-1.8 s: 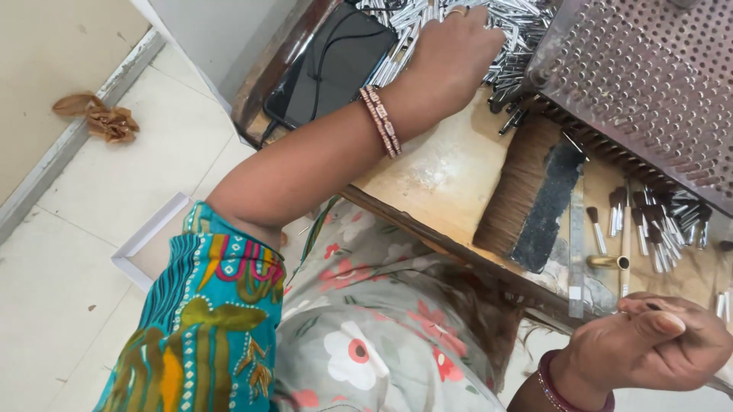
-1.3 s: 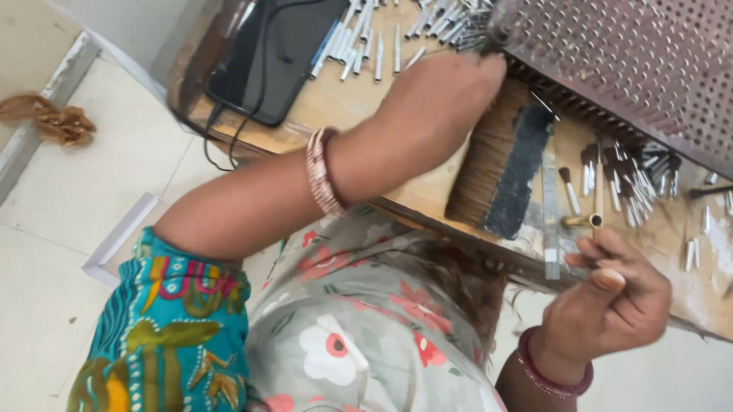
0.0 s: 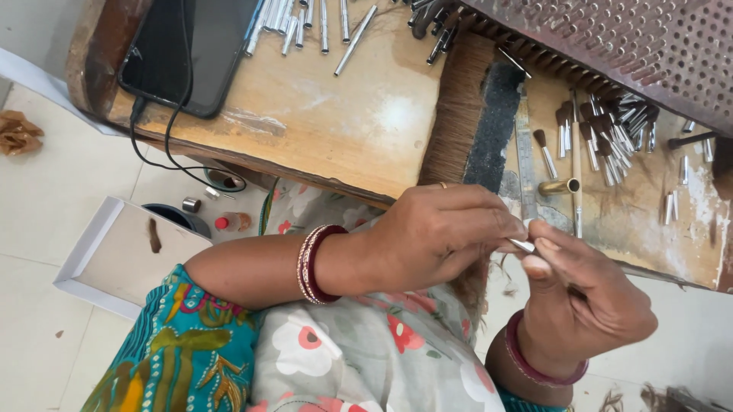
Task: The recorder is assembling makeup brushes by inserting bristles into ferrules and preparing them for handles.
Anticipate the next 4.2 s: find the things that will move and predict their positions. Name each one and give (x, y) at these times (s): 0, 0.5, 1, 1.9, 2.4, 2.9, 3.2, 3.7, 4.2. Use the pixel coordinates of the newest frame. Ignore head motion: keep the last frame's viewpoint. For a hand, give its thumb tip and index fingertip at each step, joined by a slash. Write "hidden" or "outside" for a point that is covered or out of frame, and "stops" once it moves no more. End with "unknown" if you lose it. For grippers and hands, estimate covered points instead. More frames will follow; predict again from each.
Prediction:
wooden stick with metal tip: (576, 167) (576, 167) (576, 167) (600, 178) (520, 244) (579, 179) (589, 174) stops
silver metal ferrule: (519, 244) (510, 238) (512, 244) (473, 163) (475, 161) (486, 188) (510, 250) (505, 258) (510, 257)
tuft of brown bristles: (539, 253) (534, 245) hidden hidden hidden (475, 166) (507, 234) (512, 234) (516, 234)
left hand: (500, 246)/(517, 227) (499, 240)/(510, 224) (503, 253)/(518, 237) (469, 175)/(477, 162) (466, 171)/(473, 164) (478, 194)/(483, 192) (502, 257)/(509, 241) (496, 232)/(496, 235) (505, 267)/(502, 264)
right hand: (538, 247)/(550, 239) (544, 258)/(564, 235) (507, 329)/(582, 227) (597, 212)/(606, 218) (539, 269)/(546, 263) (590, 231)/(600, 223) (502, 267)/(518, 242) (502, 272)/(516, 260) (496, 266)/(514, 270)

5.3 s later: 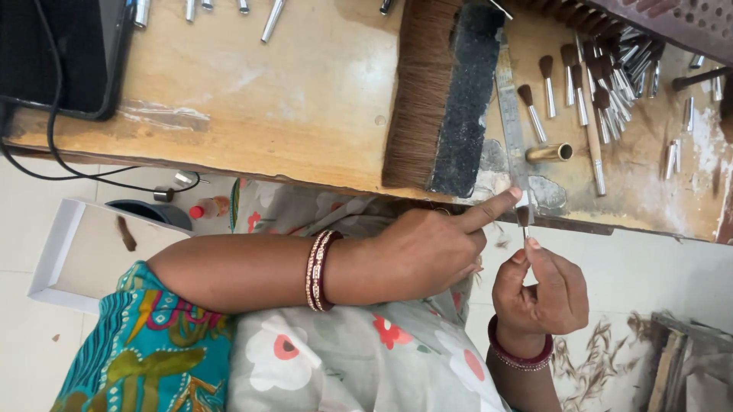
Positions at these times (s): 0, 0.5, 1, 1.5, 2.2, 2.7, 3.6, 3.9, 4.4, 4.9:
brass cylindrical mold: (549, 152) (549, 152) (549, 152) (549, 152) (549, 152) (549, 152) (562, 158) (566, 159) (576, 177) (575, 168)
silver metal ferrule: (526, 235) (662, 96) hidden hidden hidden hidden hidden hidden hidden hidden
tuft of brown bristles: (523, 215) (662, 58) hidden hidden hidden hidden hidden hidden hidden hidden
tuft of brown bristles: hidden hidden hidden hidden (490, 189) (568, 205) hidden hidden (580, 169) (575, 155)
left hand: (471, 265)/(454, 253) (458, 211)/(455, 182) (466, 204)/(440, 91) (403, 158)/(405, 105) (450, 182)/(427, 165) (487, 179)/(478, 164) (558, 178)/(639, 75) (526, 167)/(555, 88) (383, 87)/(358, 70) (378, 92)/(355, 74)
right hand: (532, 245)/(533, 241) (643, 183)/(663, 164) (461, 180)/(487, 171) (434, 143)/(449, 146) (491, 179)/(519, 179) (573, 208)/(575, 192) (522, 186)/(593, 132) (541, 167)/(602, 136) (529, 164)/(559, 161) (532, 154)/(561, 158)

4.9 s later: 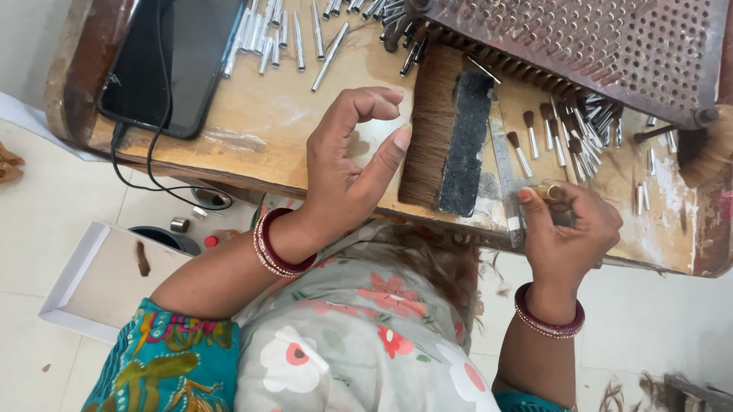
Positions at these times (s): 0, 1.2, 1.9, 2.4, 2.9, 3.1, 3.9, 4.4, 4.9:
silver metal ferrule: hidden hidden hidden hidden (502, 238) (490, 265) (498, 238) (488, 234) (492, 242)
tuft of brown bristles: (557, 191) (557, 231) hidden hidden (552, 241) (545, 242) (519, 245) (522, 245) hidden
left hand: (404, 133)/(388, 120) (532, 231)/(519, 219) (529, 225)/(515, 217) outside (504, 249)/(509, 236) (487, 274)/(487, 265) (472, 239)/(487, 220) (471, 235)/(478, 221) (479, 251)/(485, 232)
right hand: (522, 189)/(546, 194) (596, 243)/(570, 243) (553, 244)/(558, 239) (588, 240)/(591, 234) (567, 250)/(561, 241) (546, 248)/(547, 235) (521, 251)/(531, 239) (521, 268)/(543, 227) (498, 323)/(552, 226)

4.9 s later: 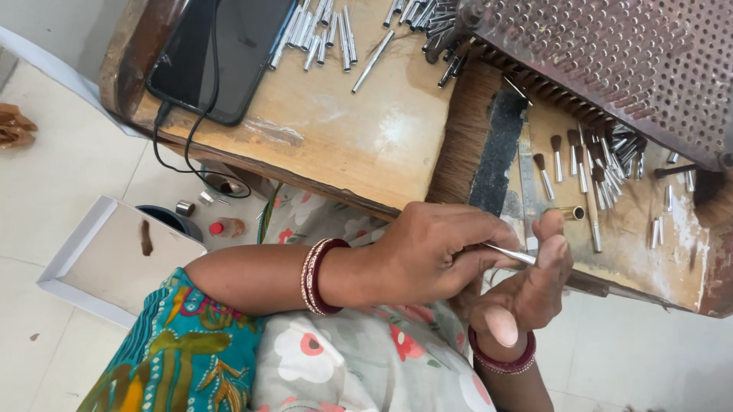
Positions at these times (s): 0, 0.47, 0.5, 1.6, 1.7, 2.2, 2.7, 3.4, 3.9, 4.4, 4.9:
wooden stick with metal tip: (591, 199) (591, 199) (591, 199) (535, 270) (526, 261) (567, 239) (552, 184) stops
silver metal ferrule: (513, 254) (554, 260) (563, 254) (476, 170) (476, 170) (482, 177) (513, 251) (489, 262) (488, 258) (544, 275) (518, 279)
tuft of brown bristles: hidden hidden hidden hidden hidden (469, 155) (504, 233) hidden hidden (548, 251) (518, 261)
left hand: (499, 262)/(508, 243) (466, 206)/(484, 192) (466, 192)/(486, 173) (470, 176)/(472, 178) (470, 176)/(472, 177) (480, 187)/(473, 193) (505, 249)/(511, 239) (476, 229)/(474, 236) (485, 261)/(489, 254) (486, 280)/(491, 256) (461, 288)/(453, 284)
right hand: (513, 335)/(575, 244) (564, 263)/(566, 249) (567, 261)/(569, 247) (551, 299)/(565, 290) (542, 294)/(553, 288) (565, 256)/(576, 255) (500, 259)/(513, 245) (490, 273)/(499, 264) (475, 270)/(496, 269) (530, 277)/(546, 273) (523, 285)/(526, 285)

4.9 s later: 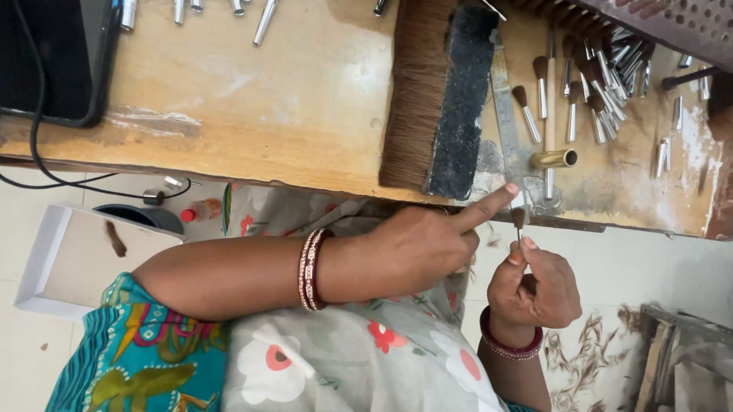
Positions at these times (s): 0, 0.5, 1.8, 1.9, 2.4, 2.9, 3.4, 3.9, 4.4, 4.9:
brass cylindrical mold: (553, 159) (553, 159) (553, 159) (553, 159) (553, 159) (566, 142) (564, 140) (562, 137) (580, 158) (582, 153)
silver metal ferrule: (520, 237) (560, 215) hidden hidden hidden hidden hidden hidden hidden hidden
tuft of brown bristles: (519, 216) (557, 191) hidden hidden hidden hidden hidden hidden hidden hidden
tuft of brown bristles: hidden hidden (442, 152) (488, 157) (499, 229) (533, 189) (560, 157) (582, 132) (582, 147) (577, 142)
left hand: (455, 255)/(445, 251) (474, 279)/(456, 260) (405, 165)/(397, 159) (398, 168)/(395, 156) (469, 227)/(471, 212) (547, 162)/(595, 56) (560, 158)/(628, 90) (513, 133)/(553, 3) (405, 56)/(385, 53) (394, 58)/(380, 40)
right hand: (525, 244)/(530, 242) (562, 220)/(573, 214) (447, 153)/(471, 155) (477, 170)/(501, 166) (480, 232)/(504, 195) (609, 154)/(602, 153) (582, 151)/(588, 152) (565, 160)/(610, 140) (543, 146)/(575, 137) (537, 146)/(569, 149)

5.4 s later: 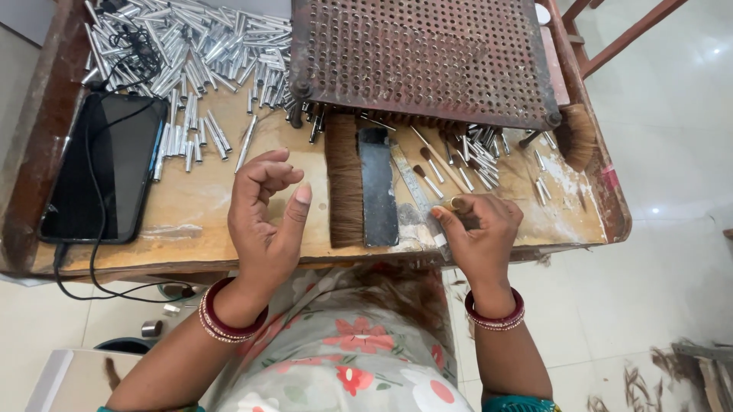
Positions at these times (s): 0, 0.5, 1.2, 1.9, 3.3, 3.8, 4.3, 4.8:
brass cylindrical mold: (460, 207) (432, 207) (380, 222) stops
tuft of brown bristles: (458, 203) (456, 213) (453, 230) hidden (426, 252) (410, 264) (404, 258) hidden
left hand: (304, 188)/(286, 169) (294, 188)/(274, 172) (408, 236)/(405, 218) (416, 249)/(412, 250) (381, 264)/(383, 245) (378, 268)/(382, 251) (369, 264)/(368, 252) (377, 272)/(380, 258)
right hand: (434, 209)/(456, 206) (434, 199)/(453, 194) (485, 234)/(477, 237) (435, 244)/(447, 241) (436, 256)/(436, 247) (404, 259)/(420, 246) (416, 269)/(430, 240) (401, 326)/(424, 233)

